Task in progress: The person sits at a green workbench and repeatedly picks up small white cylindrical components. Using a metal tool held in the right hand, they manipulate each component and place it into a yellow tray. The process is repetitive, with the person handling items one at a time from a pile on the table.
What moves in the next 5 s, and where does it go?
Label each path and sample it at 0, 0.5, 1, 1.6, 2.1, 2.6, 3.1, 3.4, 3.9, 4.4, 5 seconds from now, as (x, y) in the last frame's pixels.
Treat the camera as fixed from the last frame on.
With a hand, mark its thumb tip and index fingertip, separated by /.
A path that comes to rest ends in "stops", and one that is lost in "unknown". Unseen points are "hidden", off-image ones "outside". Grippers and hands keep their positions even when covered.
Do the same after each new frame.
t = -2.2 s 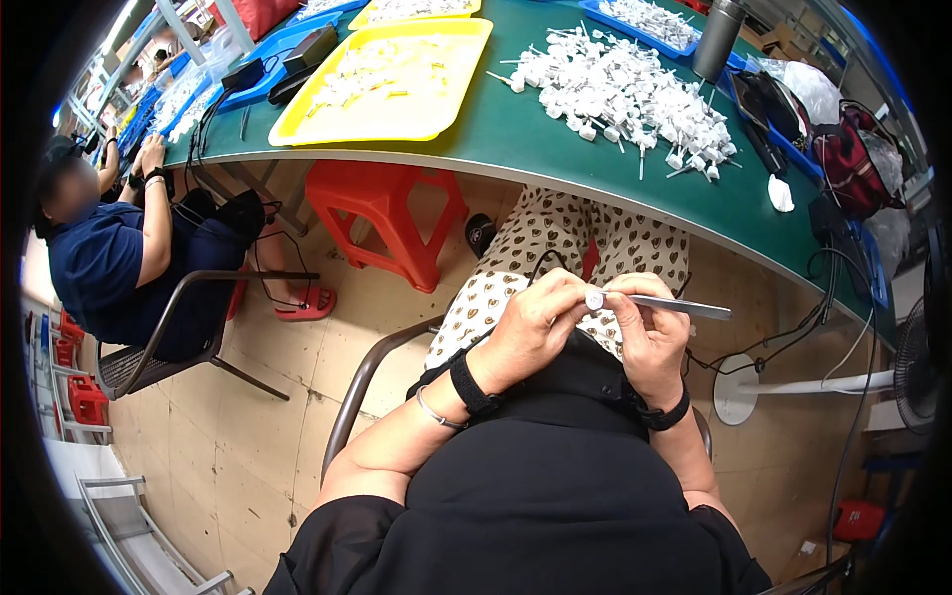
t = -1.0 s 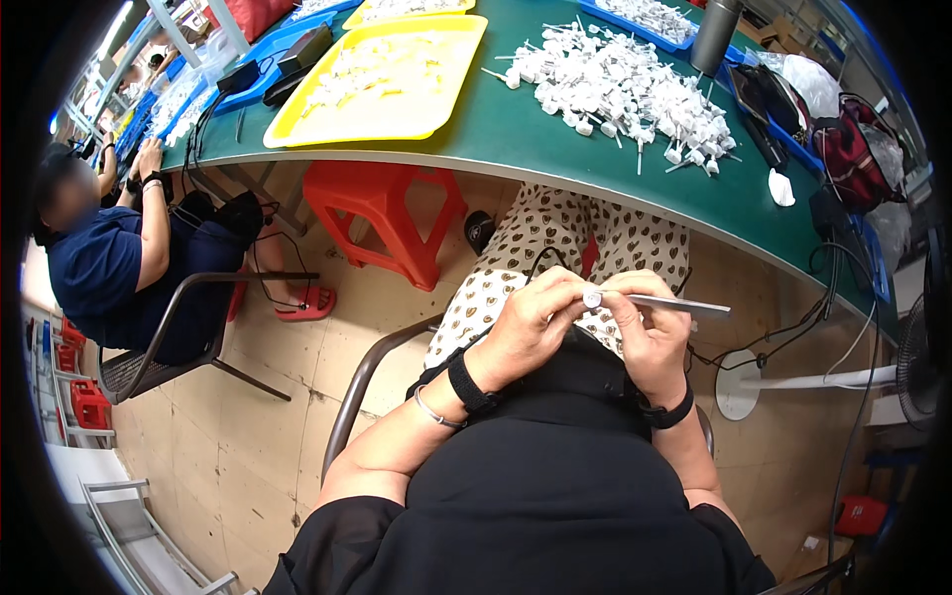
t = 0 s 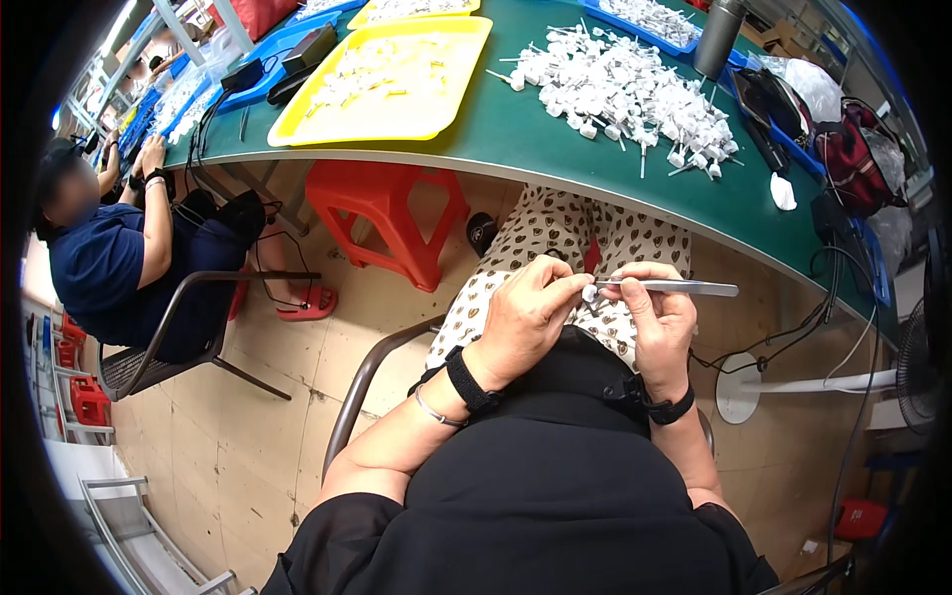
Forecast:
metal tweezers: (668, 286) (672, 283) (681, 284) (707, 280) (708, 282) (676, 295) (674, 293) stops
small white cylindrical component: (589, 293) (573, 240) hidden hidden hidden hidden hidden hidden hidden hidden hidden
small white cylindrical component: hidden hidden hidden hidden (625, 188) (597, 295) (585, 288) (588, 290) stops
left hand: (576, 297)/(588, 279) (559, 248)/(570, 214) (494, 87)/(483, 55) (645, 155)/(646, 154) (634, 203)/(631, 207) (598, 303)/(603, 298) (589, 295)/(595, 286) (586, 299)/(593, 293) stops
right hand: (623, 283)/(624, 269) (632, 279)/(629, 268) (638, 278)/(636, 267) (674, 270)/(666, 263) (679, 270)/(673, 256) (624, 290)/(628, 276) (621, 287)/(623, 275) (613, 289)/(612, 281) stops

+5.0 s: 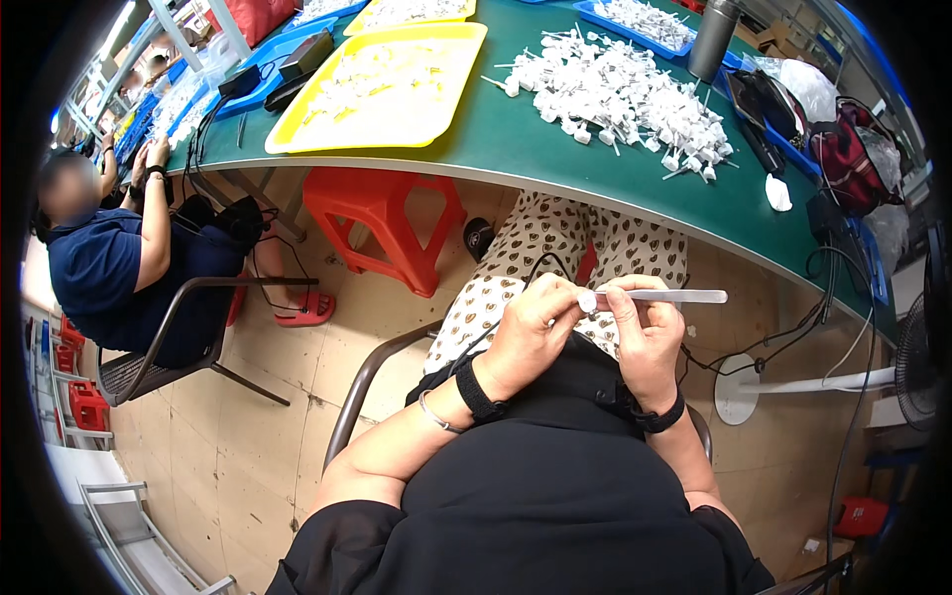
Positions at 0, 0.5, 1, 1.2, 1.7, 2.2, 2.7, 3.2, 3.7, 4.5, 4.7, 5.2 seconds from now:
metal tweezers: (662, 296) (662, 296) (661, 294) (661, 293) (660, 298) (668, 296) (658, 303) (658, 300) (661, 296) (663, 296) (659, 299) (650, 314)

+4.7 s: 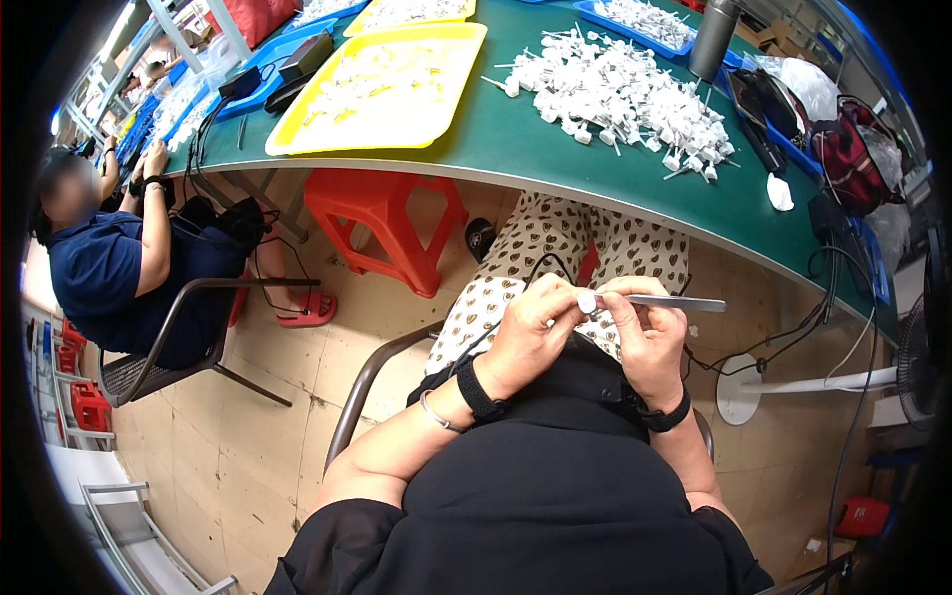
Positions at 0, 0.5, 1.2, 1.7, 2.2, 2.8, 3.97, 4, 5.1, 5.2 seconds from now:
left hand: (579, 308)/(588, 300) (581, 311)/(591, 299) (585, 308)/(590, 297) (585, 309)/(590, 298) (586, 311)/(593, 302) (581, 309)/(592, 298) (564, 299)/(584, 279) (564, 299)/(583, 279) (581, 140)/(579, 133) (588, 143)/(585, 135)
right hand: (608, 295)/(605, 292) (597, 302)/(599, 299) (603, 298)/(603, 292) (607, 295)/(606, 294) (604, 299)/(604, 296) (601, 300)/(602, 291) (608, 295)/(608, 282) (610, 295)/(609, 282) (630, 288)/(629, 278) (631, 288)/(628, 279)

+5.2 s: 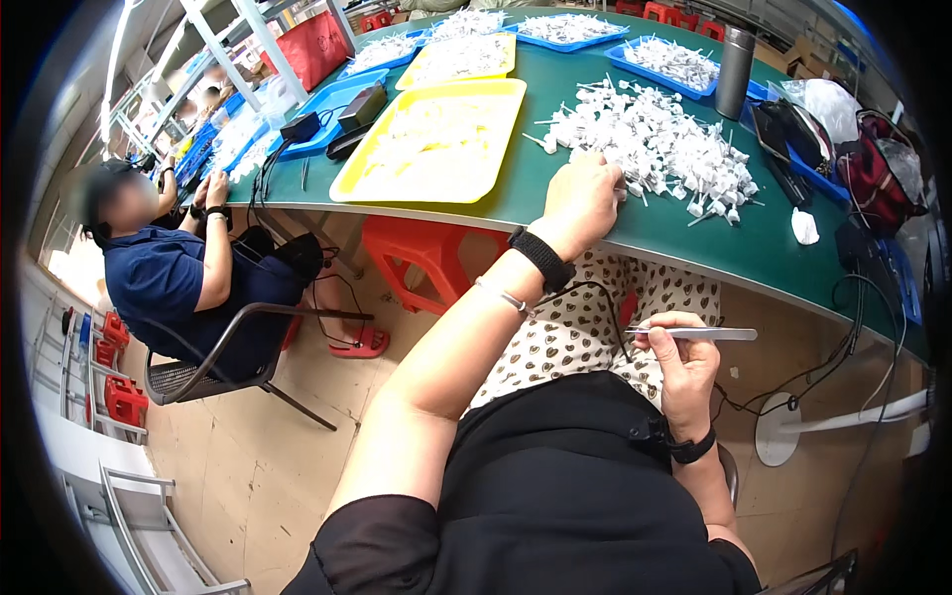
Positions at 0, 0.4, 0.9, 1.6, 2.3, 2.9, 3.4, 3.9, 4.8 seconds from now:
metal tweezers: (692, 332) (699, 330) (694, 332) (685, 351) (688, 342) (689, 340) (689, 339) (691, 338) (686, 349)
small white cylindrical component: hidden (631, 204) (619, 330) (618, 334) (617, 335) (618, 337) stops
left hand: (619, 194)/(616, 186) (625, 198)/(632, 203) (624, 339)/(626, 330) (618, 342)/(618, 331) (617, 343)/(616, 333) (617, 344)/(615, 336) stops
right hand: (654, 328)/(653, 321) (665, 325)/(660, 315) (656, 329)/(655, 313) (632, 338)/(636, 330) (637, 336)/(637, 328) (639, 333)/(639, 327) (639, 333)/(639, 327) (641, 333)/(640, 329) (634, 340)/(636, 334)

